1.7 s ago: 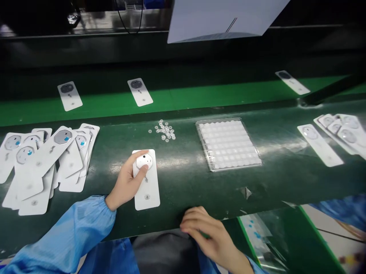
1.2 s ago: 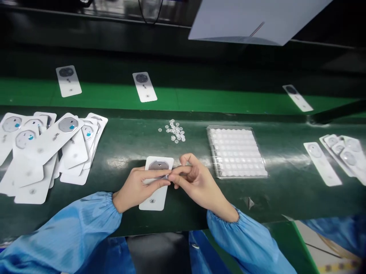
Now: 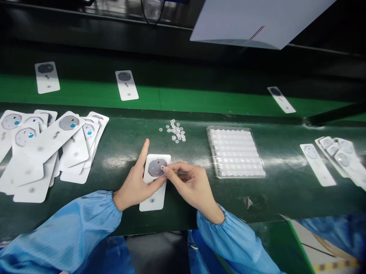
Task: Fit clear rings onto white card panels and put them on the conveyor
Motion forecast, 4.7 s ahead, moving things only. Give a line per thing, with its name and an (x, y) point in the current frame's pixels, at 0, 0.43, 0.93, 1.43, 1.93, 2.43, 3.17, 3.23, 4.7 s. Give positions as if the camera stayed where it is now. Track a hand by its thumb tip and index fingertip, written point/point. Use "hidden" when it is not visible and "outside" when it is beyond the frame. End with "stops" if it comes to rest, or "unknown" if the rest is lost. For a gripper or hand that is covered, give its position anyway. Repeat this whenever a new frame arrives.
white card panel with grey disc: (155, 183) (156, 182) (152, 183) (143, 71) stops
white card panel with grey disc: (126, 85) (126, 85) (126, 85) (126, 85) (111, 73) (152, 161) (200, 180) (201, 186) (142, 173)
left hand: (166, 177)/(146, 140) (164, 176)/(145, 141) (163, 171)/(158, 155) (155, 58)/(147, 55) (127, 84)/(120, 74) (161, 155)/(150, 138) (198, 155)/(182, 146) (200, 158)/(186, 146) (144, 158)/(134, 135)
right hand: (164, 169)/(163, 174) (163, 168)/(163, 174) (166, 169)/(156, 169) (178, 169)/(163, 172) (178, 167)/(163, 166) (159, 178)/(149, 173) (196, 206)/(181, 202) (198, 211)/(183, 206) (171, 129)/(172, 137)

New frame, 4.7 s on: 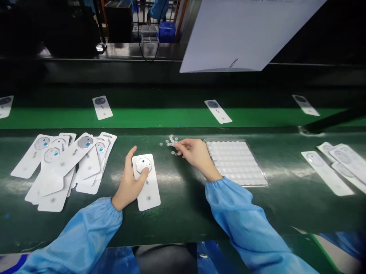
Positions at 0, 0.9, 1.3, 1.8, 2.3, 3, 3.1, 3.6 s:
small clear ring: (174, 145) (157, 176) (158, 177) (159, 178) (156, 174) (153, 174) stops
left hand: (147, 170)/(139, 150) (156, 179)/(160, 174) (158, 181)/(162, 174) (158, 181)/(162, 176) (157, 178)/(160, 171) (152, 179)/(148, 163) (152, 179)/(145, 156) (152, 178)/(136, 149)
right hand: (170, 144)/(172, 151) (158, 177)/(159, 182) (159, 178)/(160, 184) (156, 183)/(157, 182) (155, 178)/(156, 180) (155, 174)/(157, 179) stops

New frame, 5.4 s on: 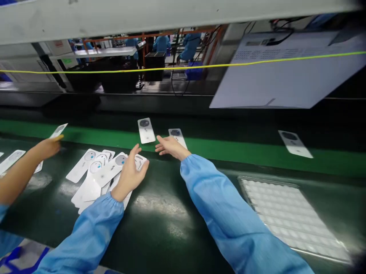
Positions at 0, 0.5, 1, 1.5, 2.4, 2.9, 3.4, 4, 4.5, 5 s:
white card panel with grey disc: (178, 139) (188, 161) (201, 191) (181, 212) (182, 216) (182, 215) (181, 211) (183, 213) (180, 210) (182, 210)
small clear ring: hidden hidden hidden hidden hidden hidden hidden (202, 182) (207, 181) (195, 207)

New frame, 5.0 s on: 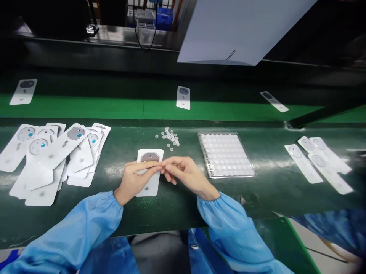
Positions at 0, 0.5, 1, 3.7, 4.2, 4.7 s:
small clear ring: (162, 167) (163, 168) (163, 170) (167, 174) stops
right hand: (163, 165)/(160, 170) (163, 166)/(161, 171) (164, 169)/(162, 175) (168, 173)/(168, 178) stops

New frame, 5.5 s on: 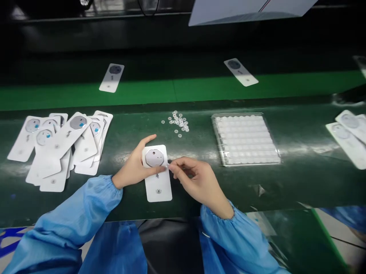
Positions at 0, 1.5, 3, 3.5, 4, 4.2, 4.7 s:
white card panel with grey disc: (157, 174) (157, 174) hidden (112, 73) stops
white card panel with grey disc: (112, 78) (112, 78) hidden (147, 160) (145, 164) (146, 166) (147, 167)
small clear ring: (168, 166) (163, 159) hidden hidden hidden hidden hidden
left hand: (166, 169)/(155, 136) (162, 161)/(150, 133) unknown
right hand: (169, 165)/(169, 171) (162, 157)/(160, 161) unknown

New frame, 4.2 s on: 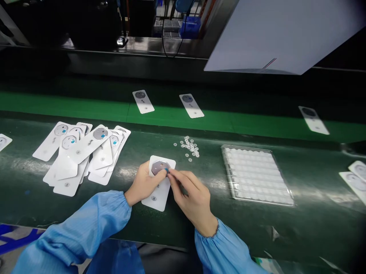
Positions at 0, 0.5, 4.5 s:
white card panel with grey disc: (158, 183) (159, 184) (150, 85)
left hand: (167, 171)/(166, 172) (165, 172)/(168, 172) (183, 103)/(174, 110)
right hand: (172, 178)/(167, 173) (171, 172)/(169, 171) outside

